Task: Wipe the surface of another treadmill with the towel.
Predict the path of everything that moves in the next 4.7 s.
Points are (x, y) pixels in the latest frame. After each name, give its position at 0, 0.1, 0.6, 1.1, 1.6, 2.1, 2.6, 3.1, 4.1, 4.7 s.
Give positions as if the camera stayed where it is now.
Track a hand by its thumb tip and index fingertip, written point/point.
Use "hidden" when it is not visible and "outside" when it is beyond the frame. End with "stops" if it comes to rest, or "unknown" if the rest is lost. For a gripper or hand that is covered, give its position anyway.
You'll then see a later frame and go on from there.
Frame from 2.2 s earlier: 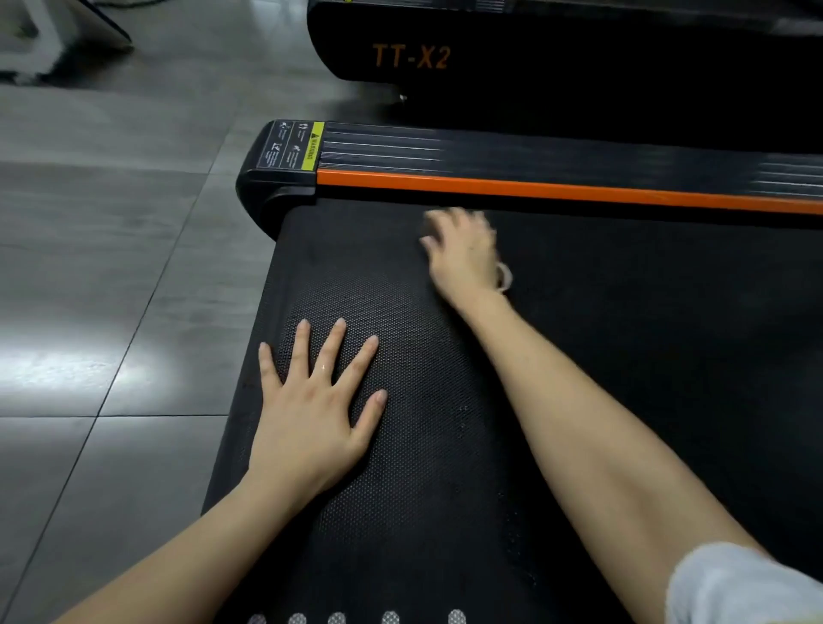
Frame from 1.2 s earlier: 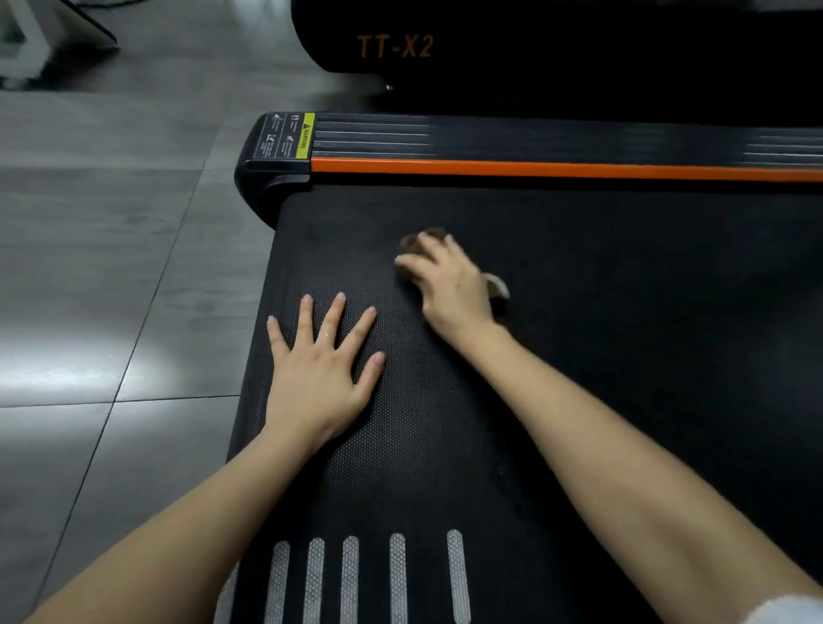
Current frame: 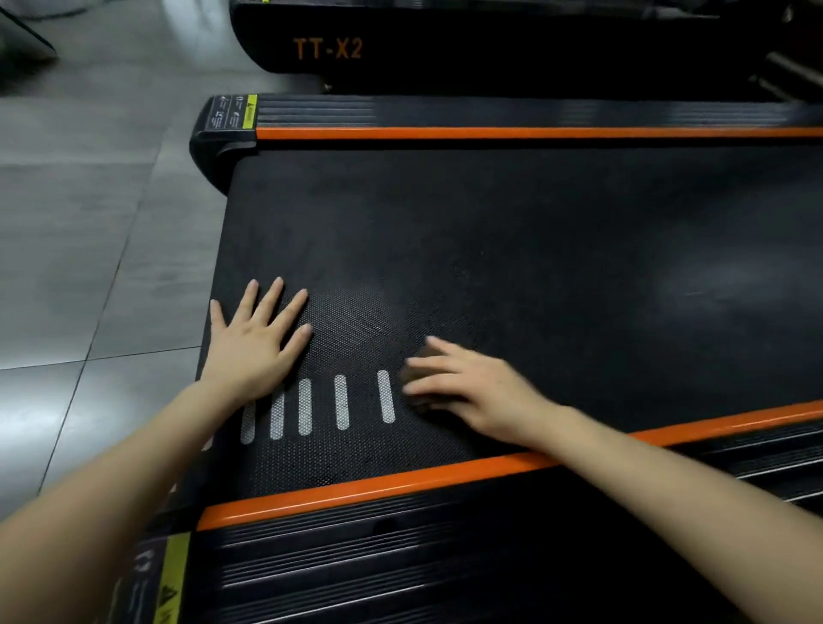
brown towel with pale trim: (444, 380) (519, 372) (444, 391) (404, 294) (397, 298) (391, 256) (371, 223) (344, 208) (330, 170) (331, 267)
left hand: (310, 326)/(303, 287) (310, 326)/(303, 287) (308, 326)/(302, 287) (296, 292)/(302, 263) (294, 292)/(301, 268) (272, 244)/(254, 217) (266, 242)/(248, 214) (251, 243)/(234, 219) (247, 233)/(237, 220) (240, 257)/(232, 235)
right hand: (432, 400)/(409, 385) (502, 393)/(480, 374) (428, 418)/(403, 395) (362, 295)/(364, 268) (357, 300)/(362, 279) (351, 245)/(356, 229) (332, 214)/(337, 199) (304, 204)/(309, 189) (286, 160)/(286, 148) (290, 276)/(286, 258)

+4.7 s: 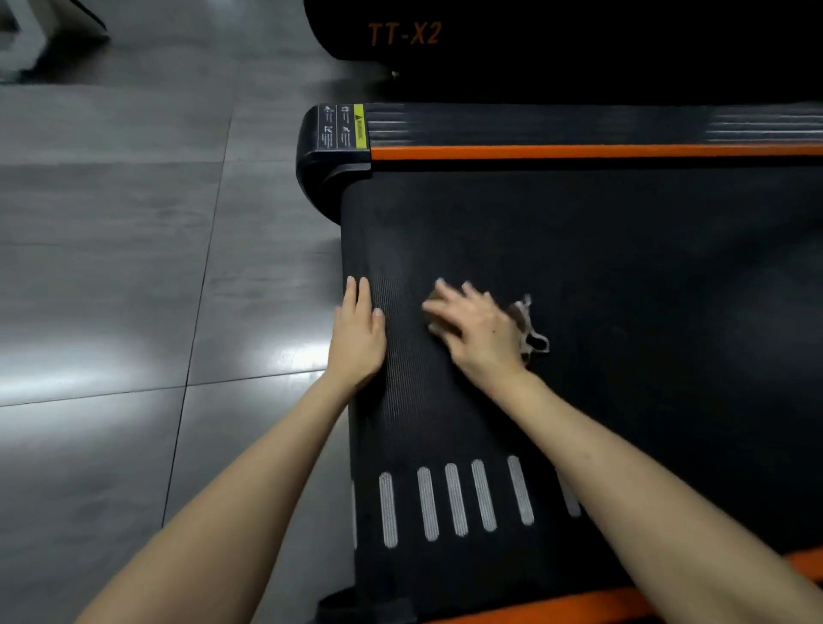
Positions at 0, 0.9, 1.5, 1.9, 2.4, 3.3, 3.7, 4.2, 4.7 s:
brown towel with pale trim: (477, 323) (413, 390) (385, 303) (400, 281) (384, 235) (423, 253) (393, 440) (546, 503) (350, 516)
left hand: (377, 307)/(361, 278) (333, 360)/(344, 355) (304, 337)/(332, 338) (344, 298)/(360, 300) (376, 303)/(351, 292) (370, 299)/(350, 294) (321, 310)/(327, 314) (341, 349)/(364, 345) (112, 585)/(145, 557)
right hand: (432, 331)/(425, 309) (376, 401)/(354, 386) (344, 311)/(332, 299) (367, 281)/(347, 265) (358, 244)/(335, 241) (396, 263)/(378, 251) (385, 480)/(339, 480) (567, 538)/(524, 568) (344, 563)/(303, 480)

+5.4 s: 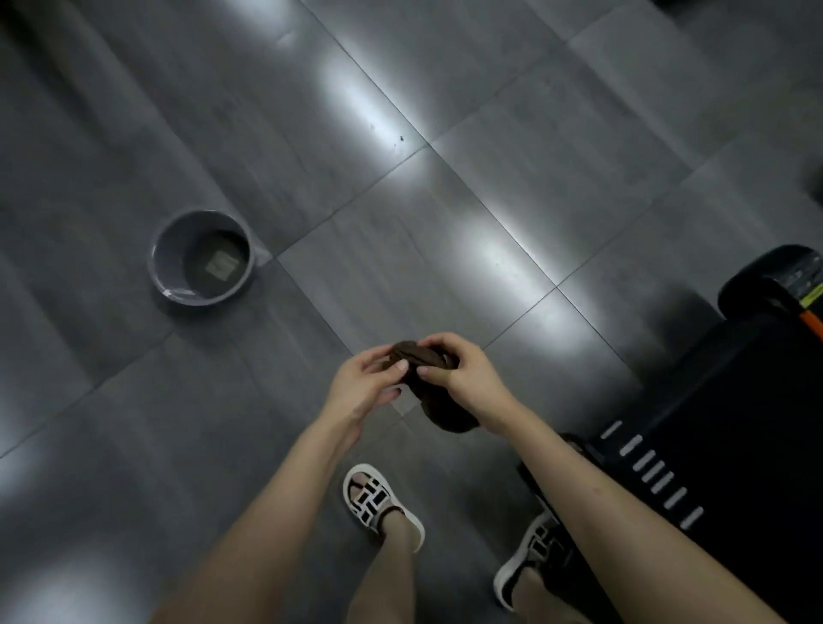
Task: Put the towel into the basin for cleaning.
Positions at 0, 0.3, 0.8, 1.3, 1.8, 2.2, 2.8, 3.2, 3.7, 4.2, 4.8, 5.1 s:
brown towel with pale trim: (431, 385) (300, 298) (188, 226) (197, 253) (211, 256) (214, 272) (201, 259) (199, 262) (212, 272) (194, 258) (207, 267) (200, 260)
left hand: (405, 365)/(400, 350) (270, 294)/(263, 280) (175, 230)/(169, 224) (173, 259)/(178, 249) (198, 243)/(203, 237) (198, 246)/(206, 247) (184, 234)/(204, 245) (190, 242)/(204, 246) (189, 244)/(199, 250) (187, 237)/(201, 244) (182, 233)/(198, 244) (186, 232)/(210, 245)
right hand: (420, 374)/(417, 351) (297, 292)/(291, 276) (196, 226)/(189, 216) (214, 249)/(222, 242) (220, 254)/(211, 236) (227, 260)/(215, 242) (185, 249)/(191, 255) (193, 245)/(201, 259) (230, 265)/(228, 246) (180, 242)/(191, 259) (219, 276)/(223, 258) (187, 261)/(188, 250)

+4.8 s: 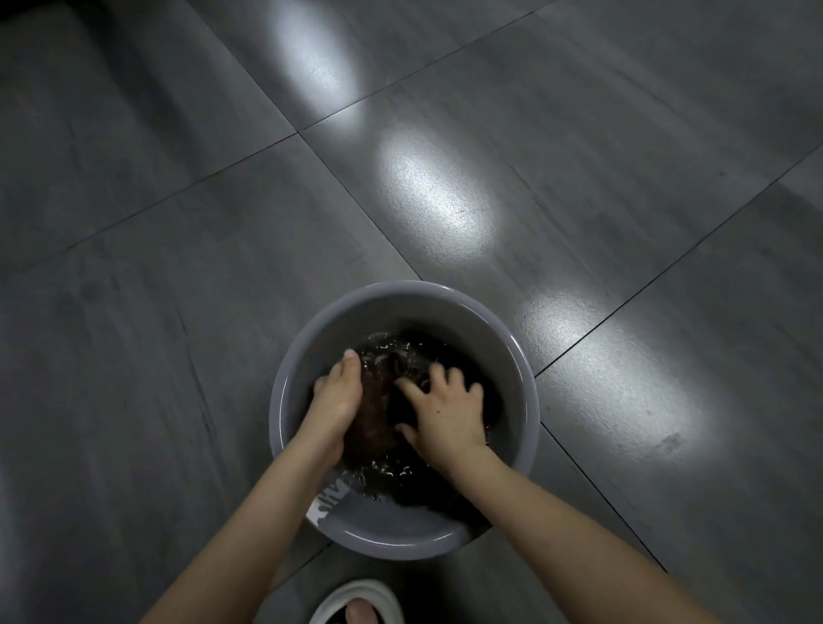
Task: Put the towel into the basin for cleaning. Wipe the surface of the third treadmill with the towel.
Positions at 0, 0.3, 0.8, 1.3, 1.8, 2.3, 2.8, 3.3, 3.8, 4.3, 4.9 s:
brown towel with pale trim: (379, 412) (382, 403) (401, 388) (380, 379) (384, 388) (383, 384) (440, 345) hidden hidden hidden hidden
left hand: (353, 338)/(356, 355) (357, 334)/(390, 361) (370, 335)/(381, 334) (356, 321)/(383, 353) (362, 337)/(378, 368) (374, 332)/(395, 355) (413, 328)/(387, 319) unknown
right hand: (399, 431)/(405, 387) (363, 412)/(361, 380) (426, 336)/(393, 345) (383, 342)/(369, 365) (393, 360)/(384, 393) (394, 344)/(388, 367) (465, 334)/(463, 328) unknown

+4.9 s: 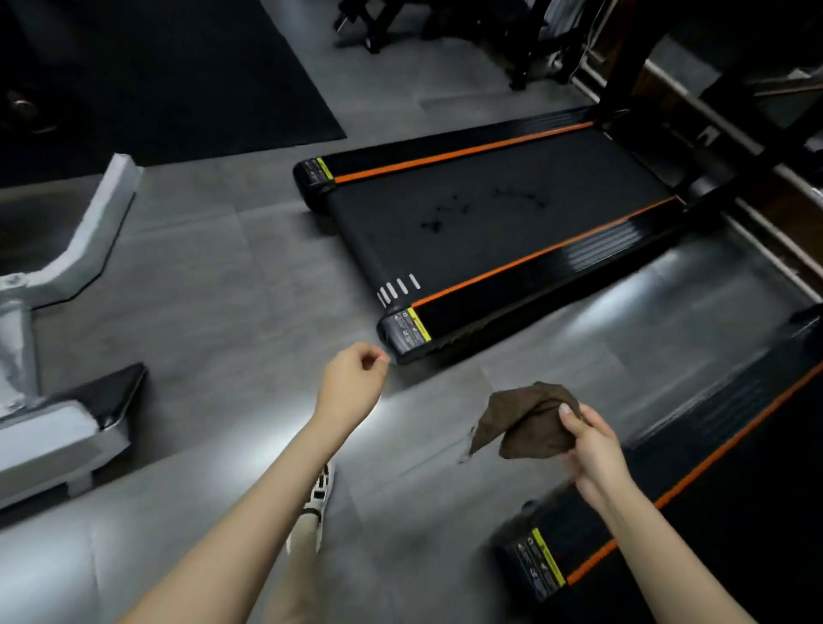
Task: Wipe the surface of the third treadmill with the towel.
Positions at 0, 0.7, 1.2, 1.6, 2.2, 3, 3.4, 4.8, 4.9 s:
brown towel with pale trim: (530, 419) (584, 233) (632, 202) (644, 188) (619, 200) (648, 191) (646, 185) (635, 184) (631, 176)
left hand: (382, 358)/(389, 366) (491, 215)/(496, 218) (549, 205)/(551, 206) (583, 196)/(582, 196) (600, 197)/(593, 191) (617, 188)/(610, 180) (612, 183)/(606, 174) (612, 178)/(603, 171) (613, 175)/(602, 170)
right hand: (560, 409)/(551, 405) (603, 227)/(603, 224) (649, 194)/(646, 192) (656, 181)/(658, 178) (611, 206)/(605, 199) (641, 191)/(639, 182) (639, 185)/(634, 178) (637, 191)/(627, 185) (633, 182)/(625, 174)

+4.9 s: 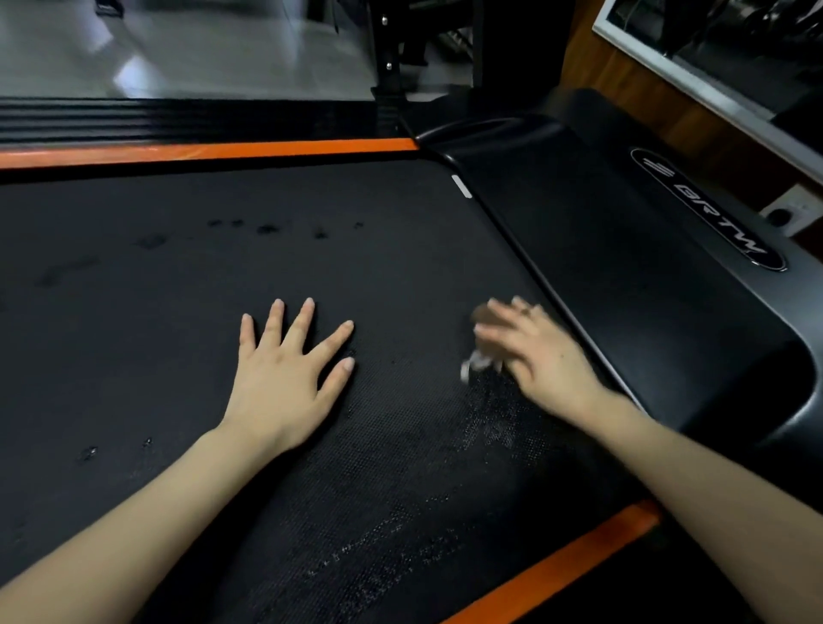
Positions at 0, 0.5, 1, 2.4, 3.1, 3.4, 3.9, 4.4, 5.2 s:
brown towel with pale trim: (507, 337) (488, 284) (483, 246) (407, 228) (380, 195) (370, 194) (381, 181) (413, 177) (517, 295)
left hand: (351, 358)/(350, 314) (348, 305)/(341, 266) (347, 306)/(341, 265) (328, 265)/(319, 231) (330, 265)/(321, 230) (328, 263)/(321, 230) (330, 264)/(321, 227) (328, 264)/(321, 228) (328, 266)/(317, 234)
right hand: (514, 362)/(481, 328) (493, 307)/(465, 278) (482, 266)/(460, 240) (419, 241)/(386, 221) (370, 202)/(356, 175) (341, 203)/(339, 188) (352, 186)/(351, 176) (392, 182)/(390, 173) (503, 316)/(491, 295)

